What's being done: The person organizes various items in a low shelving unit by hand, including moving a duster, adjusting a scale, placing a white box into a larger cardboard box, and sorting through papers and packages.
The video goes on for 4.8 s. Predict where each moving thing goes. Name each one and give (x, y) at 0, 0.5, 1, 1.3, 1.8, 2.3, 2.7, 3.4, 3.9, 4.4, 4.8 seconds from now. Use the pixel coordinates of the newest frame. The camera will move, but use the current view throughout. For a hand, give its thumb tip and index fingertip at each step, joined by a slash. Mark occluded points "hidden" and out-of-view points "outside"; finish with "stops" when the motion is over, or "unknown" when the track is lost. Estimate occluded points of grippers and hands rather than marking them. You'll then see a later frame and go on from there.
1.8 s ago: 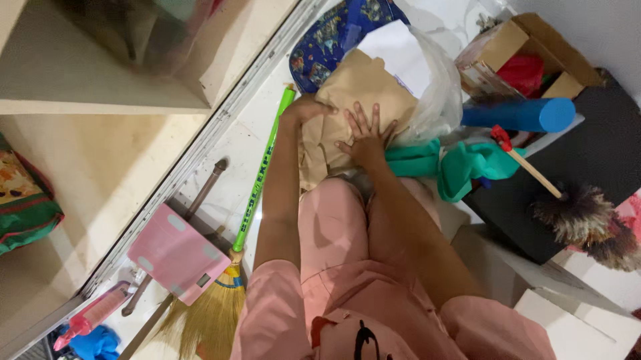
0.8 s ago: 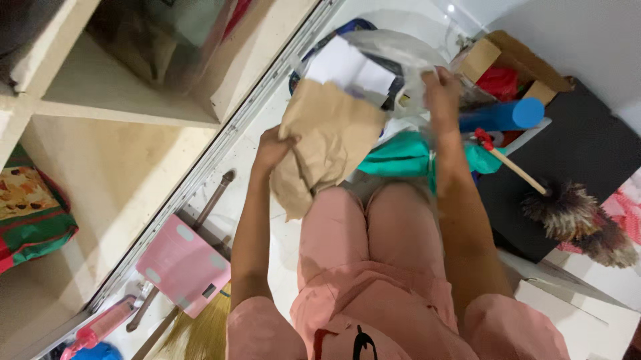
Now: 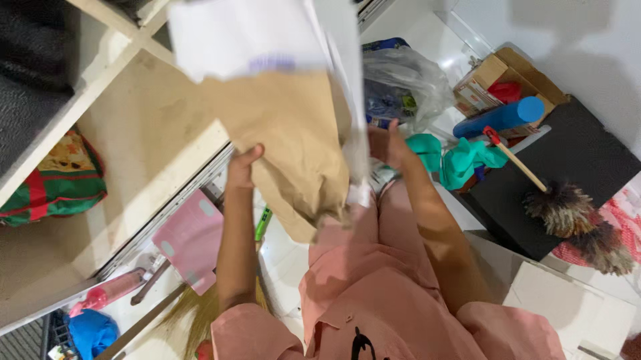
crumpled brown paper wrapper: (290, 145) (324, 195) (337, 151) (347, 130) (356, 88) (365, 44) (369, 10) (392, 31) (377, 18) (345, 27) (312, 72)
stack of white papers: (275, 45) (339, 111) (347, 60) (363, 63) (372, 35) (373, 36) (376, 46) (372, 67) (372, 33) (375, 45) (365, 72)
left hand: (261, 152)/(258, 129) (306, 175)/(305, 173) (323, 145)/(311, 137) (337, 168)/(331, 156) (336, 134)/(323, 125) (369, 120)/(361, 91) (370, 111)/(361, 84) (370, 126)/(360, 104) (372, 117)/(360, 91) (385, 152)/(382, 149) (336, 135)/(329, 122)
right hand: (393, 115)/(357, 120) (359, 167)/(368, 145) (385, 130)/(393, 105) (393, 129)/(405, 100) (393, 100)/(412, 88) (380, 116)/(406, 93) (381, 109)/(411, 94) (374, 128)/(401, 107) (381, 106)/(395, 93) (356, 82)/(357, 88) (385, 86)/(392, 73)

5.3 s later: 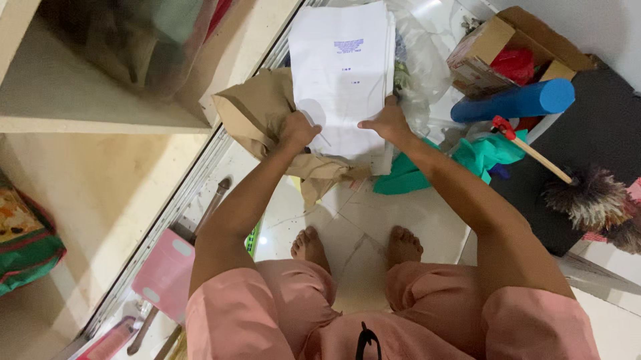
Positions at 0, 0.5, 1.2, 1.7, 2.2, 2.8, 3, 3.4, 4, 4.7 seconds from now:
stack of white papers: (343, 82) (354, 72) (351, 88) (352, 98) (330, 89) (324, 93) (326, 95) (330, 88) (335, 85) (339, 70)
left hand: (321, 126)/(306, 124) (319, 86)/(308, 84) (353, 136)/(356, 116) (324, 102)/(317, 98) (305, 92)/(292, 83) (295, 105)/(280, 97) (295, 104)/(280, 93) (326, 118)/(334, 89) (329, 70)/(315, 38) (330, 67)/(335, 39)
right hand: (361, 126)/(389, 98) (388, 67)/(396, 52) (375, 72)/(375, 67) (380, 92)/(377, 93) (368, 108)/(367, 97) (349, 121)/(342, 106) (338, 134)/(335, 108) (334, 156)/(337, 110) (341, 162)/(336, 111) (346, 152)/(345, 98)

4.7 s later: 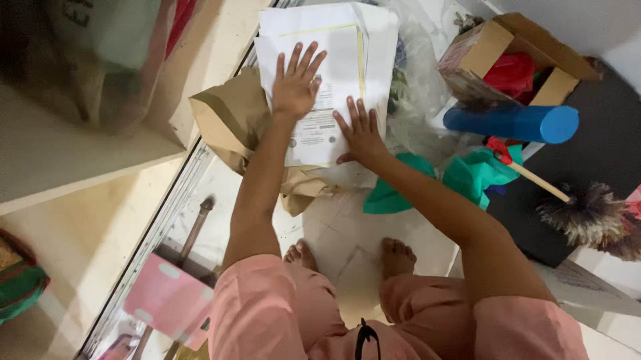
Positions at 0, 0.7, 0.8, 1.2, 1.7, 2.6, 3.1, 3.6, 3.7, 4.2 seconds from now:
stack of white papers: (327, 85) (324, 105) (322, 107) (364, 74) (336, 95) (339, 115) (340, 110) (344, 97) (343, 93) (346, 100)
left hand: (317, 83)/(322, 54) (297, 123)/(267, 84) (298, 119)/(266, 84) (284, 93)/(270, 84) (320, 123)/(286, 110) (355, 165)/(354, 139) (332, 156)/(328, 136) (321, 70)/(320, 41) (324, 64)/(315, 34) (354, 113)/(339, 81)
right hand: (338, 167)/(335, 113) (343, 135)/(362, 106) (341, 128)/(360, 103) (407, 46)/(405, 32) (368, 109)/(372, 97) (363, 127)/(381, 85) (333, 141)/(332, 105) (331, 131)/(341, 90) (330, 127)/(342, 86) (341, 129)/(342, 93)

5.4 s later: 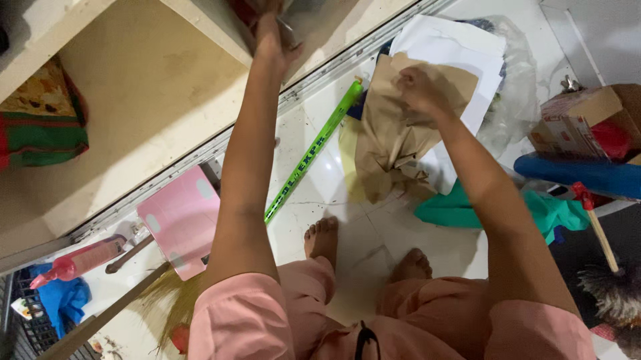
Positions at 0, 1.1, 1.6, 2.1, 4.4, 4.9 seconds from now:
crumpled brown paper wrapper: (401, 130) (403, 175) stops
bundle of clear and yellow plastic folders: (290, 20) (383, 50) (426, 68) (462, 80) (471, 101) (443, 80)
left hand: (279, 4)/(277, 10) (304, 1)/(277, 4) (350, 58)/(312, 34) (399, 88)/(367, 64) unknown
right hand: (394, 77)/(400, 67) (426, 56)/(423, 56) (501, 84)/(496, 72) (545, 98)/(537, 102) (376, 97)/(377, 60) (426, 48)/(443, 17)

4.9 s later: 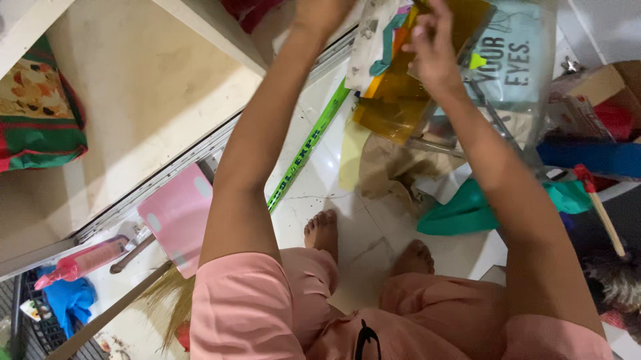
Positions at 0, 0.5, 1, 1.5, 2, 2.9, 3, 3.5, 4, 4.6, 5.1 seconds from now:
clear pouch with tan trim: hidden (459, 45) (410, 55) (328, 133) (281, 146) (200, 99) (208, 92) (200, 41) (195, 36) hidden hidden
right hand: (411, 36)/(427, 5) (568, 29)/(500, 10) (456, 59)/(455, 53) (368, 112)/(365, 112) (316, 129)/(319, 134) (270, 125)/(268, 115) (269, 123)/(269, 114) (274, 120)/(272, 116) (271, 119)/(271, 117) (276, 109)/(278, 107) (279, 114)/(280, 113)

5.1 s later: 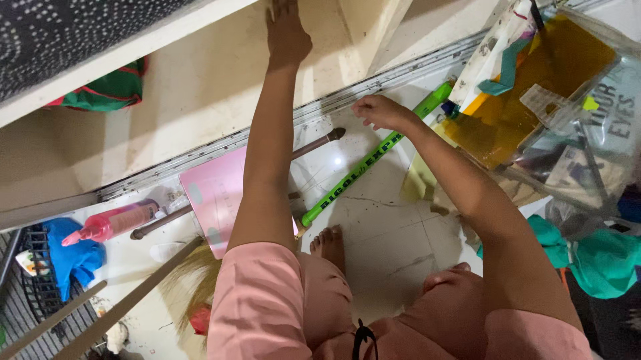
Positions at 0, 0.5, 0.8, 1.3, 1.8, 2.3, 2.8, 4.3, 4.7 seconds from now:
clear pouch with tan trim: hidden hidden hidden (268, 12) (302, 27) (302, 36) (302, 47) (109, 168) (97, 164)
left hand: (297, 33)/outside (281, 35)/(268, 18) (288, 42)/(283, 34) (284, 39)/(274, 9) (294, 63)/(288, 57) unknown
right hand: (357, 112)/(354, 111) (360, 111)/(360, 110) (361, 112)/(361, 111) (365, 127)/(366, 122) (366, 126)/(368, 124) (368, 126)/(370, 122) (356, 109)/(355, 87) (288, 154)/(281, 140) (298, 150)/(293, 138)

